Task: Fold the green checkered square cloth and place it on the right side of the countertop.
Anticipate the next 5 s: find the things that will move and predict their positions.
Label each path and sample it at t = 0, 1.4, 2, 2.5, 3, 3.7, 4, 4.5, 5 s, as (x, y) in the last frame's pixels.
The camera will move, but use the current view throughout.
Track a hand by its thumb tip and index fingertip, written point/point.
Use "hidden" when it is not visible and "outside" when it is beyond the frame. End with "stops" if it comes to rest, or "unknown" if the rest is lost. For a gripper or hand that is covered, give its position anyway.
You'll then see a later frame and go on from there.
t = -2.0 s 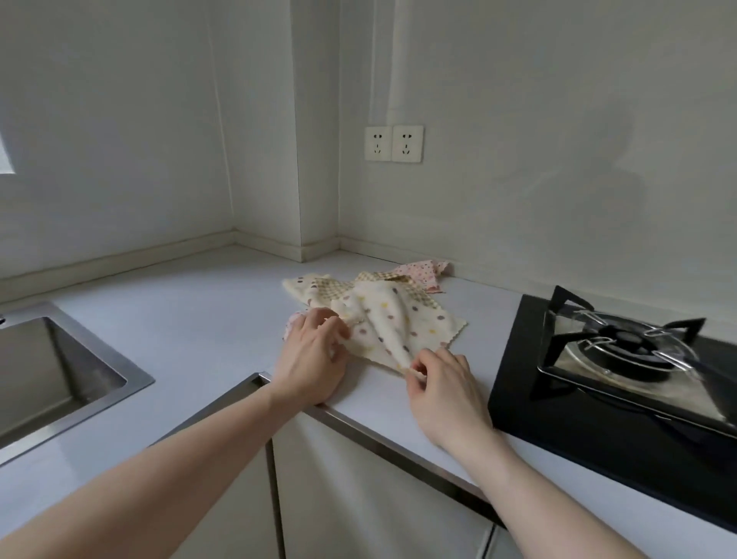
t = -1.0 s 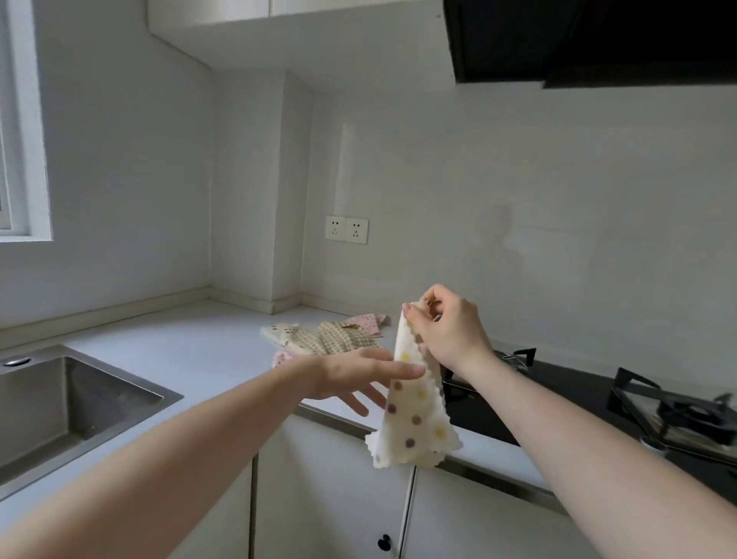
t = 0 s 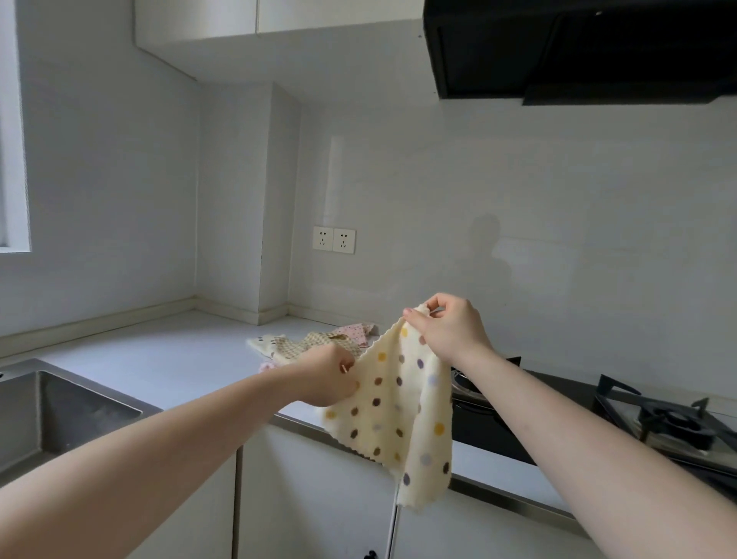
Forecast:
cream cloth with multicolored polka dots: (400, 403) (395, 403) (393, 404) (393, 411) (392, 418) (396, 421) (397, 421) (379, 416) (366, 419)
left hand: (346, 382)/(341, 382) (354, 389)/(357, 389) (349, 390)/(351, 390) (350, 399)/(345, 383) (350, 394)/(341, 395) (350, 402)/(348, 393) (351, 400)/(348, 390) (342, 398)/(348, 386) (347, 386)/(348, 386)
right hand: (407, 308)/(422, 320) (438, 398)/(433, 402) (425, 414)/(430, 423) (440, 401)/(452, 395) (447, 409)/(451, 400) (444, 412)/(450, 409) (446, 411)/(460, 392) (391, 376)/(406, 353) (372, 385)/(375, 369)

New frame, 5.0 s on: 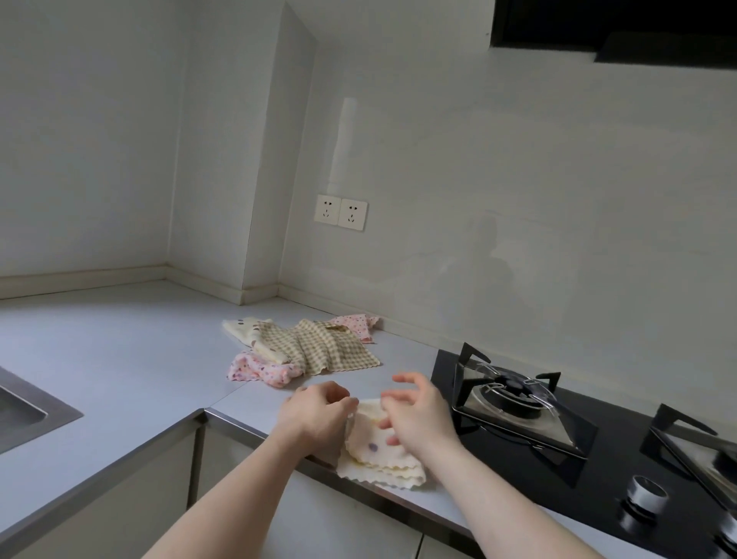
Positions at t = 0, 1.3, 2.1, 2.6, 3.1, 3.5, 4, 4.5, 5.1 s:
cream cloth with multicolored polka dots: (375, 446) (386, 443) (382, 430) (378, 441) (378, 440) (380, 437) (381, 426) (383, 426) (412, 354)
left hand: (351, 397)/(351, 396) (362, 414)/(356, 405) (341, 413)/(352, 407) (347, 414)/(348, 427) (366, 428)/(349, 403) (360, 424)/(354, 422) (357, 416)/(353, 423) (351, 418)/(342, 426) (368, 378)/(357, 383)
right hand: (387, 401)/(392, 378) (407, 424)/(404, 411) (407, 432)/(403, 416) (404, 432)/(413, 447) (393, 433)/(420, 453) (394, 436)/(399, 422) (394, 432)/(405, 428) (398, 440)/(402, 430) (432, 414)/(420, 392)

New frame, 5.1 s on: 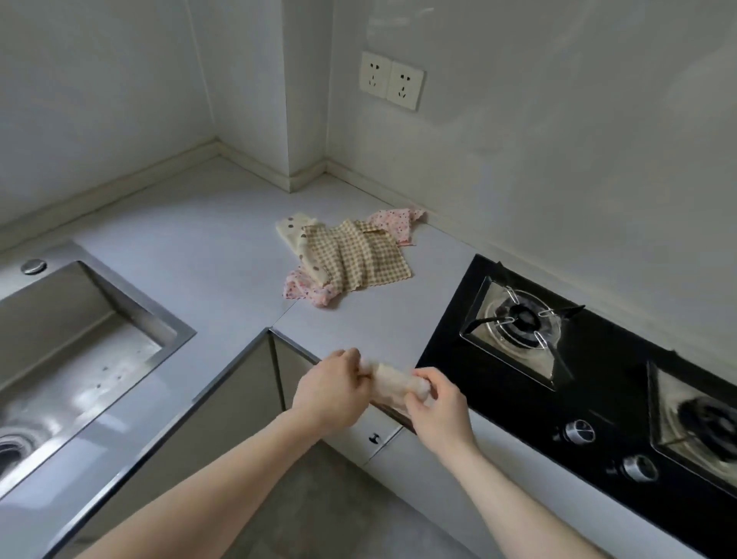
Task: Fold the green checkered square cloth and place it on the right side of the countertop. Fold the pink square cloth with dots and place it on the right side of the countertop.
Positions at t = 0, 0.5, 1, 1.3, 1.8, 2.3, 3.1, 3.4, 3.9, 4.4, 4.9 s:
cream cloth with multicolored polka dots: (391, 386) (473, 489) outside outside outside outside outside outside outside hidden hidden
left hand: (366, 374)/(357, 378) (412, 458)/(394, 470) outside outside outside outside outside outside outside outside (541, 536)/(537, 513)
right hand: (411, 398)/(406, 383) (492, 516)/(486, 484) outside outside outside outside outside outside outside outside (668, 489)/(649, 444)

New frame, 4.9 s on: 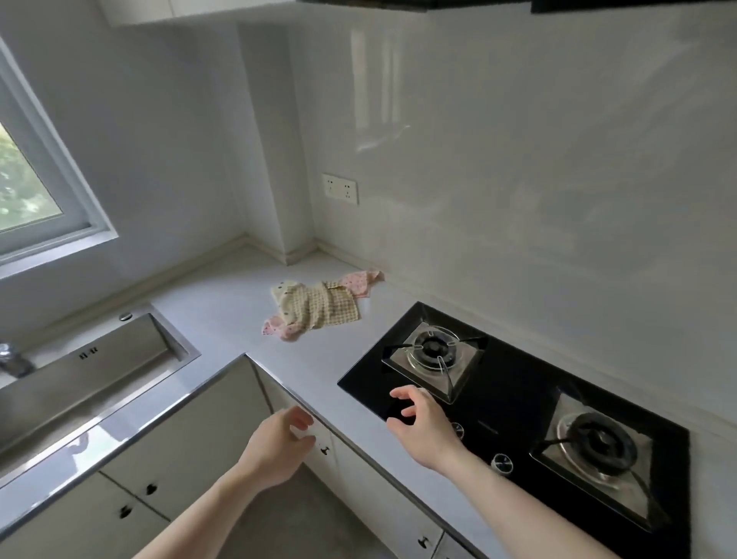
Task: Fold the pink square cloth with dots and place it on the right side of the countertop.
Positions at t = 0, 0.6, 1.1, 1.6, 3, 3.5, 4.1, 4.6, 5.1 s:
green checkered square cloth: (320, 305) (320, 305) (320, 305) (320, 305) (301, 366) (311, 383) (303, 386) (330, 387) (345, 370)
left hand: (308, 437)/(312, 427) (267, 347)/(270, 339) (267, 334)/(275, 327) (301, 341)/(308, 326) (262, 346)/(267, 345) (257, 359)/(260, 361) (255, 364)/(260, 361) (263, 353)/(260, 354) (283, 331)/(289, 330)
right hand: (391, 417)/(390, 392) (327, 342)/(330, 325) (310, 342)/(315, 328) (321, 355)/(331, 342) (252, 387)/(266, 378) (247, 401)/(265, 390) (283, 394)/(283, 408) (306, 380)/(313, 389) (338, 357)/(342, 369)

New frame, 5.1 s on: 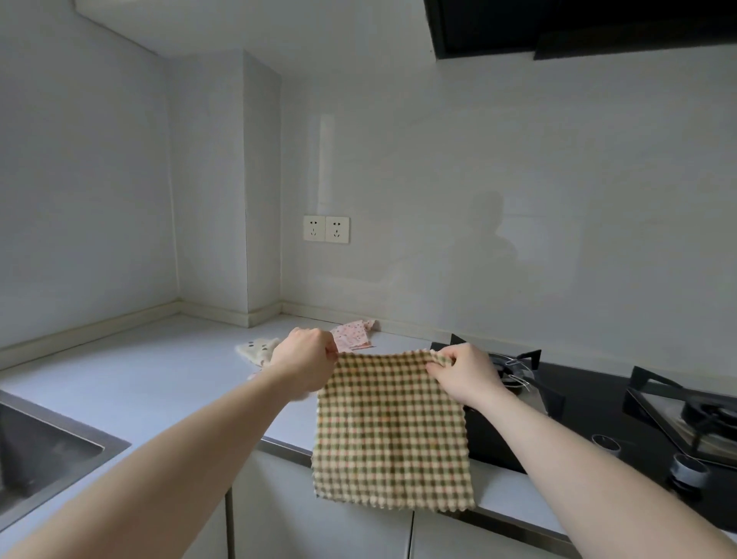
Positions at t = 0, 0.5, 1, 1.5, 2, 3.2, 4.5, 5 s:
green checkered square cloth: (391, 430) (398, 410) (405, 441) (403, 441) (401, 442) (408, 437) (379, 437) (370, 436)
left hand: (330, 348)/(334, 351) (352, 340)/(348, 349) (353, 429)/(352, 430) (352, 436)/(335, 457) (350, 413)/(338, 402) (344, 411)/(343, 406) (355, 407)/(352, 413) (345, 424)/(346, 420)
right hand: (431, 365)/(443, 380) (447, 365)/(442, 360) (465, 425)/(449, 425) (448, 446)/(451, 464) (461, 427)/(472, 417) (439, 389)/(444, 374) (397, 406)/(409, 400) (379, 411)/(387, 422)

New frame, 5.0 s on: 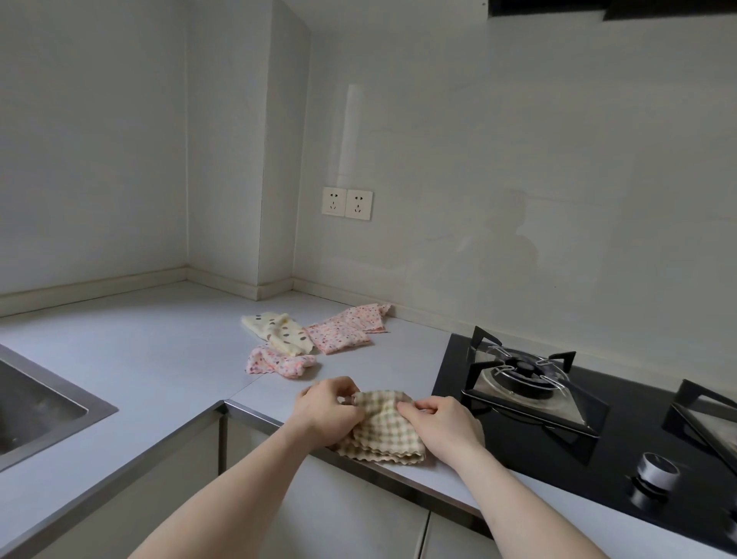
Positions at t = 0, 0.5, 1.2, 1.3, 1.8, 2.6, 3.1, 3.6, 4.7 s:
green checkered square cloth: (381, 428) (385, 422) (379, 413) (380, 413) (384, 412) (380, 412) (381, 417) (526, 325) outside
left hand: (357, 411)/(357, 406) (359, 406)/(368, 404) (351, 397)/(365, 403) (360, 395)/(366, 403) (365, 397)/(355, 383) (354, 398)/(353, 396) (357, 403)/(357, 399) (465, 331)/(456, 345) outside
right hand: (397, 401)/(403, 414) (414, 418)/(413, 406) (413, 420)/(408, 422) (414, 411)/(407, 420) (402, 408)/(414, 401) (404, 413)/(408, 404) (404, 430)/(410, 420) (581, 303)/(580, 306) outside

